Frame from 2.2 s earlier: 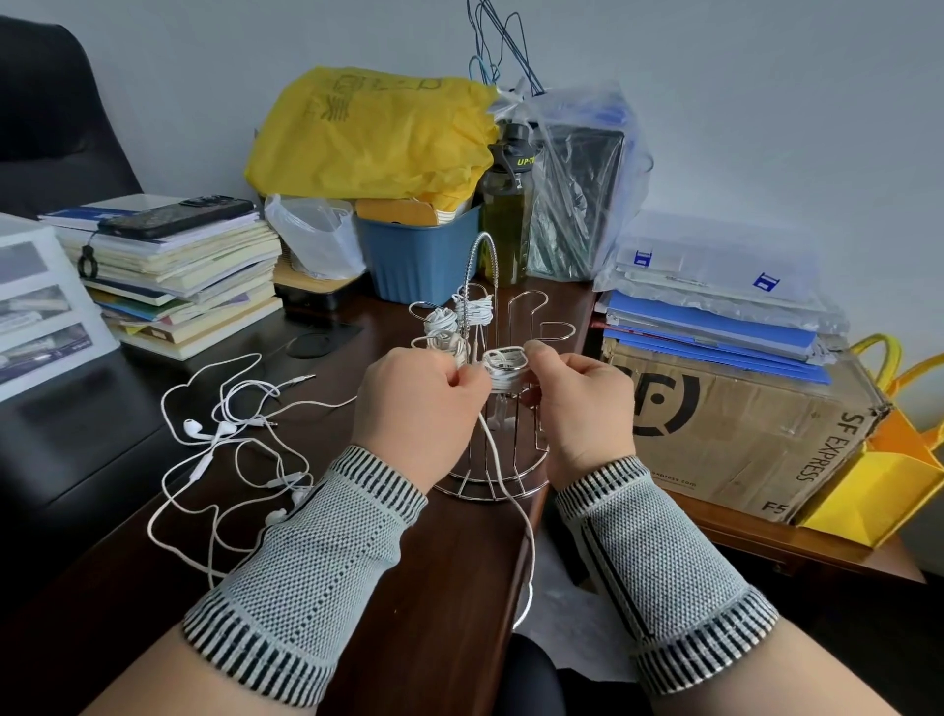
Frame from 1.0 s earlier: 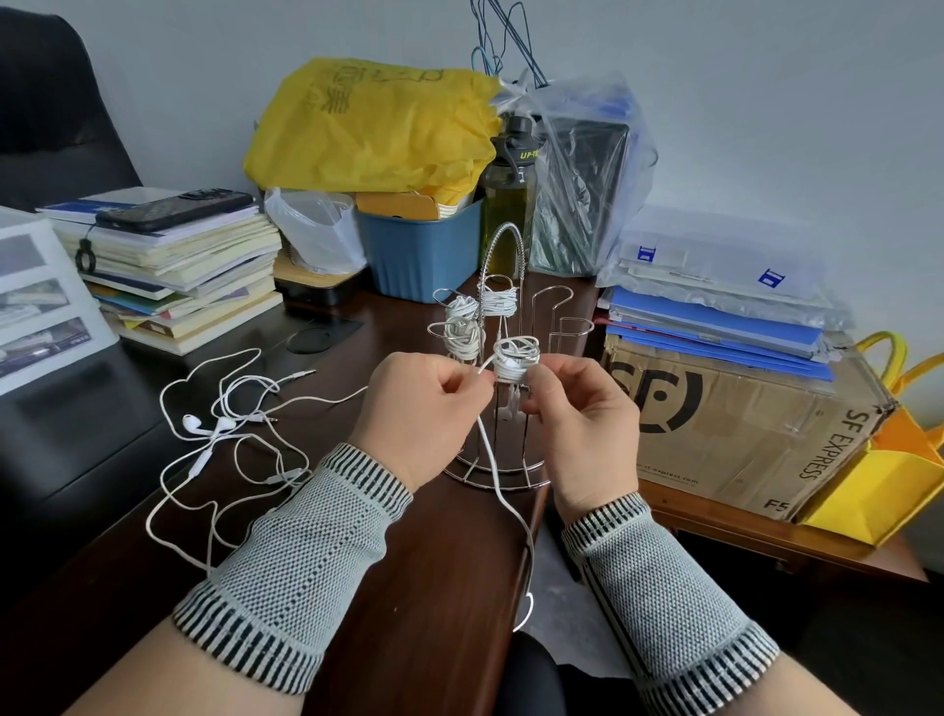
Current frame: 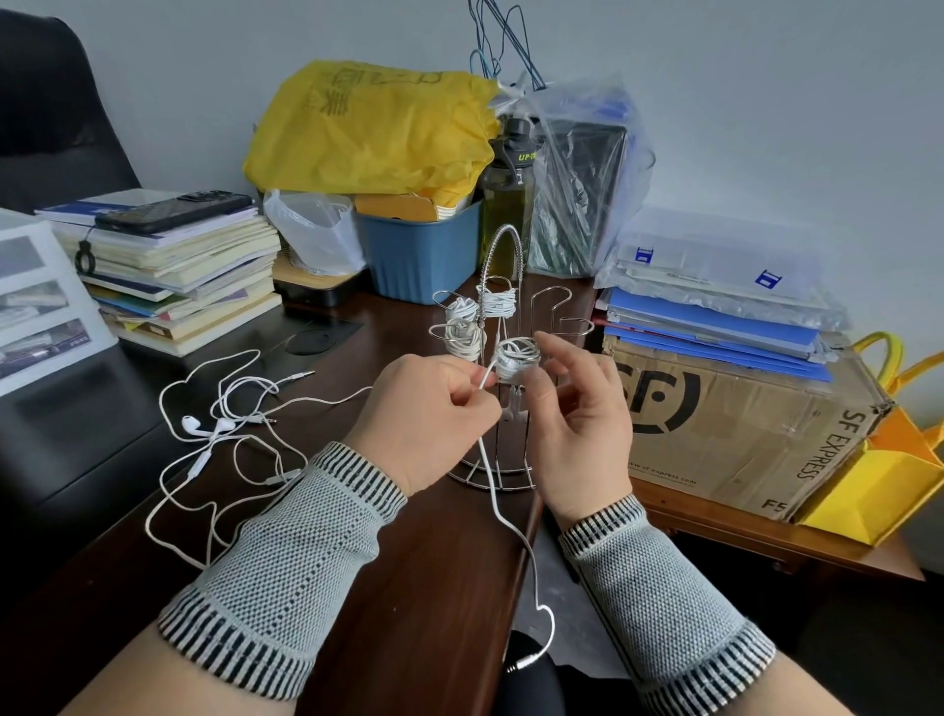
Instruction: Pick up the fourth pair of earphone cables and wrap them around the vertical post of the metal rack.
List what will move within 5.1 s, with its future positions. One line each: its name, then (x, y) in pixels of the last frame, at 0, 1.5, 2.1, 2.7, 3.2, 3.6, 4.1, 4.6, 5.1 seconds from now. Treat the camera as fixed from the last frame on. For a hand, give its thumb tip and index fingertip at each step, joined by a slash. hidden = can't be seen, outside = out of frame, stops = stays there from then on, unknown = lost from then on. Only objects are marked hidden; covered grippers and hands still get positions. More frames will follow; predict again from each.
left hand: (475, 396)/(454, 442) (471, 394)/(452, 443) (487, 380)/(504, 395) (475, 385)/(483, 416) (482, 384)/(489, 416) (479, 388)/(499, 410) (481, 386)/(504, 397) (477, 385)/(501, 403) (481, 386)/(489, 416)
right hand: (533, 366)/(539, 336) (536, 385)/(544, 354) (524, 408)/(544, 400) (483, 404)/(512, 428) (526, 401)/(540, 434) (514, 399)/(530, 424) (529, 400)/(515, 429) (500, 415)/(503, 406) (493, 406)/(503, 410)

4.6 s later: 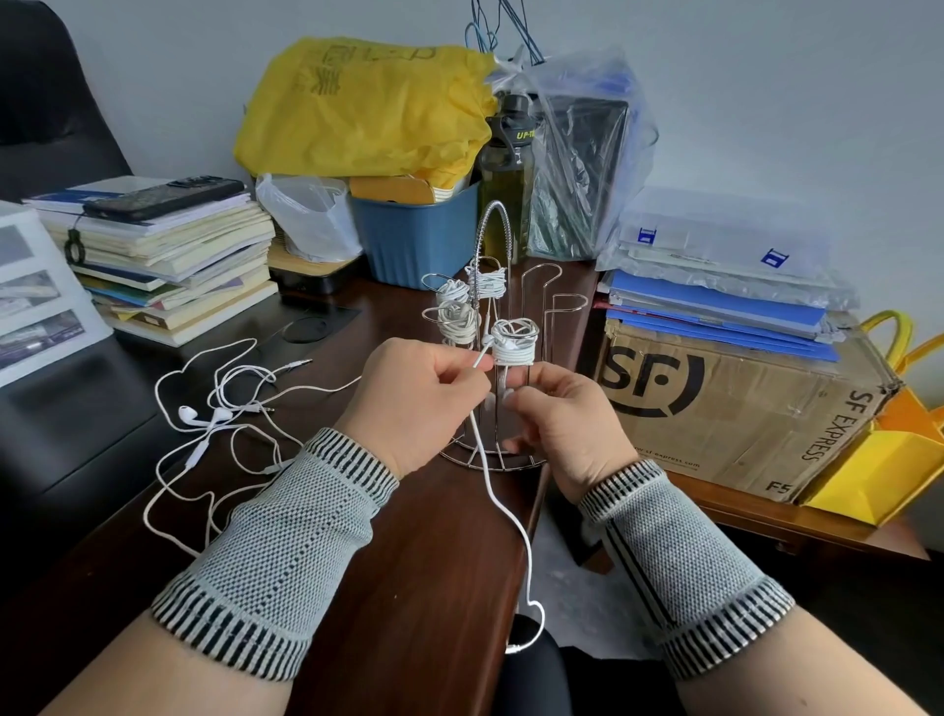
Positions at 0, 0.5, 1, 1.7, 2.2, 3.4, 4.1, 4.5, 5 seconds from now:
left hand: (475, 369)/(501, 387) (480, 370)/(487, 401) (480, 372)/(499, 392) (502, 409)/(500, 406) (508, 308)/(520, 328) (471, 368)/(490, 411) (469, 370)/(481, 419) (506, 389)/(486, 417) (475, 359)/(480, 378)
right hand: (501, 400)/(502, 391) (492, 391)/(503, 395) (493, 404)/(506, 410) (498, 387)/(500, 368) (537, 345)/(533, 357) (531, 344)/(527, 339) (526, 344)/(528, 336) (522, 381)/(502, 366) (527, 356)/(537, 365)

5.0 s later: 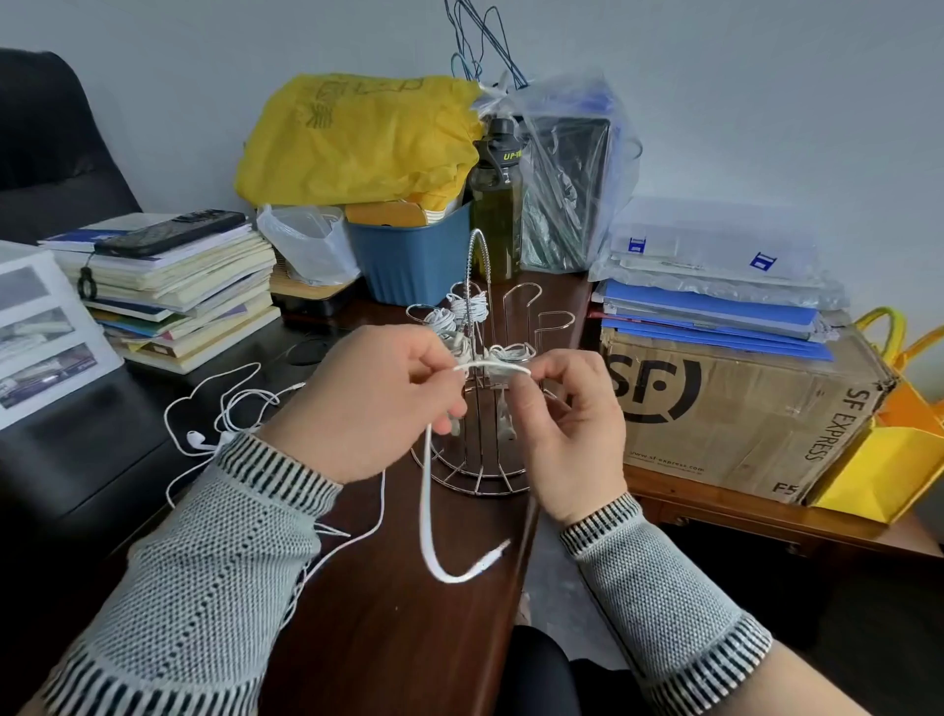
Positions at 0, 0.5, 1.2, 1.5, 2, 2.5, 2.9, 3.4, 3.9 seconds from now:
left hand: (463, 375)/(468, 392) (487, 341)/(496, 372) (467, 362)/(486, 418) (466, 349)/(482, 388) (464, 387)/(479, 403) (465, 394)/(489, 413) (462, 389)/(488, 413) (472, 369)/(478, 394) (459, 387)/(466, 429)
right hand: (514, 370)/(523, 378) (538, 350)/(529, 374) (530, 335)/(516, 374) (527, 333)/(527, 382) (522, 367)/(523, 356) (501, 374)/(519, 349) (503, 381)/(518, 358) (512, 374)/(520, 360) (509, 366)/(511, 356)

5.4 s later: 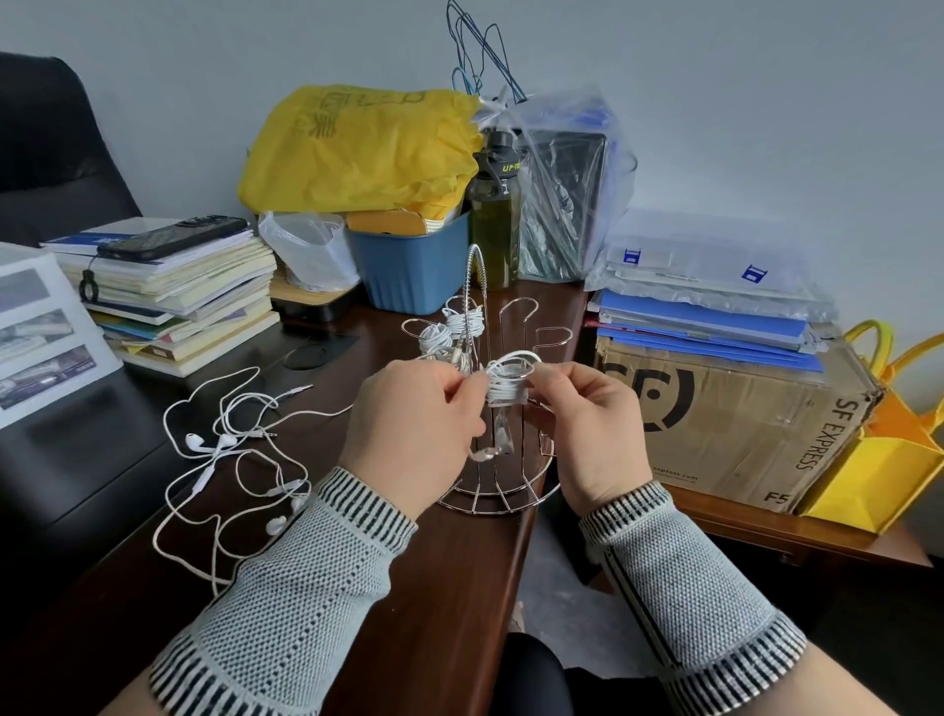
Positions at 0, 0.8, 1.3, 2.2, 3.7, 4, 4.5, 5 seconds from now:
white earphone cable: (509, 379) (502, 380) (505, 384) (507, 377) (479, 376) (475, 378) (460, 379) (461, 376)
left hand: (482, 368)/(480, 421) (469, 377)/(482, 399) (486, 402)/(504, 425) (507, 385)/(521, 424) (457, 369)/(463, 371) (463, 373)/(459, 394) (470, 369)/(454, 395) (472, 371)/(470, 392)
right hand: (527, 363)/(515, 385) (520, 348)/(515, 375) (517, 351)/(514, 385) (537, 398)/(528, 393) (509, 366)/(511, 376) (507, 365)/(509, 378) (497, 380)/(500, 386) (504, 395)/(505, 404)

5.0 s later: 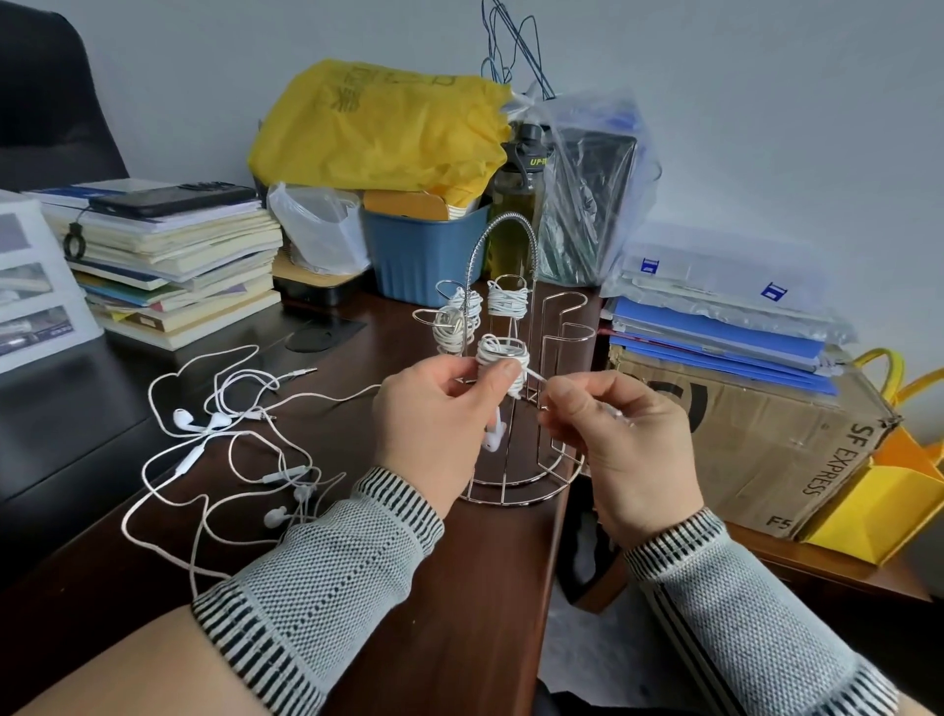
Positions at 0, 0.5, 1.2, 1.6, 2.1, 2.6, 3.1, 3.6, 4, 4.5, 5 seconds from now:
metal wire rack: (515, 407) (520, 407) (535, 408) (533, 407) (529, 455) (526, 430) (531, 410) (529, 412) stops
left hand: (514, 357)/(511, 379) (526, 355)/(515, 387) (531, 364)/(516, 386) (533, 361)/(515, 393) (491, 397)/(481, 428) (516, 379)/(507, 395) (532, 366)/(516, 395) (528, 365)/(517, 395) (526, 372)/(515, 397) (527, 373)/(516, 393) (525, 374)/(517, 389)
right hand: (553, 383)/(553, 393) (567, 289)/(560, 296) (474, 323)/(479, 327) (500, 312)/(506, 308) (470, 360)/(471, 375) (501, 357)/(507, 358) (524, 273)/(511, 272) (488, 296)/(482, 293) (510, 329)/(483, 331) (514, 339)/(491, 353) (509, 356)/(488, 359)

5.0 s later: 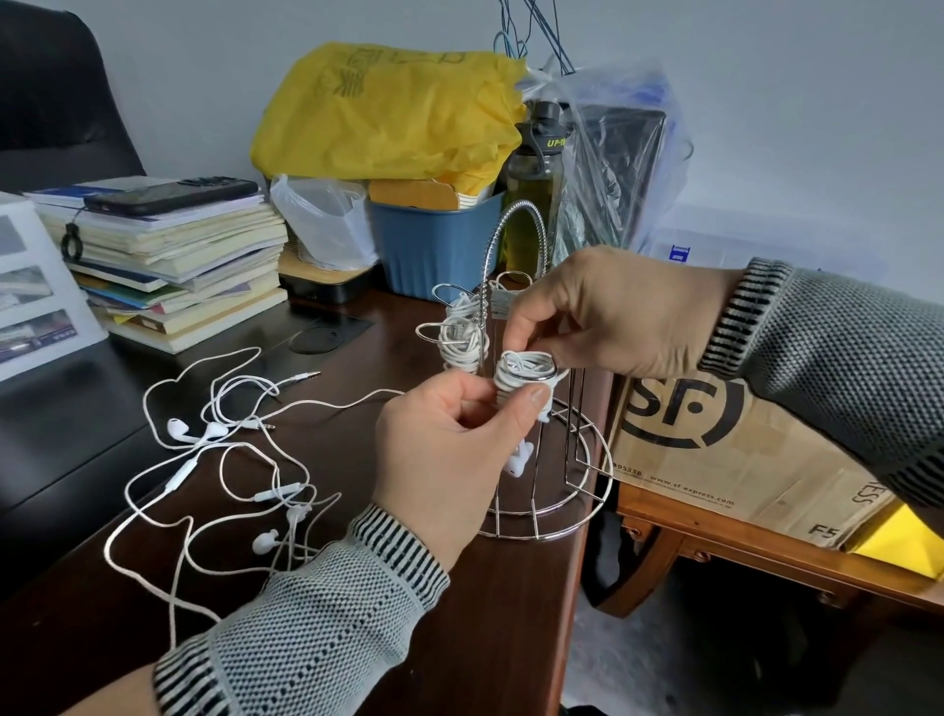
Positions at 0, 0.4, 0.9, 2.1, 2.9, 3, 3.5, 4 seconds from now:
left hand: (539, 385)/(529, 402) (540, 384)/(535, 398) (539, 389)/(531, 401) (517, 367)/(522, 405) (524, 371)/(533, 402) stops
right hand: (520, 363)/(496, 366) (523, 360)/(493, 356) (500, 344)/(481, 338) (525, 363)/(502, 354) (525, 362)/(508, 360) (523, 368)/(510, 363) (530, 370)/(502, 361) (523, 383)/(508, 365)

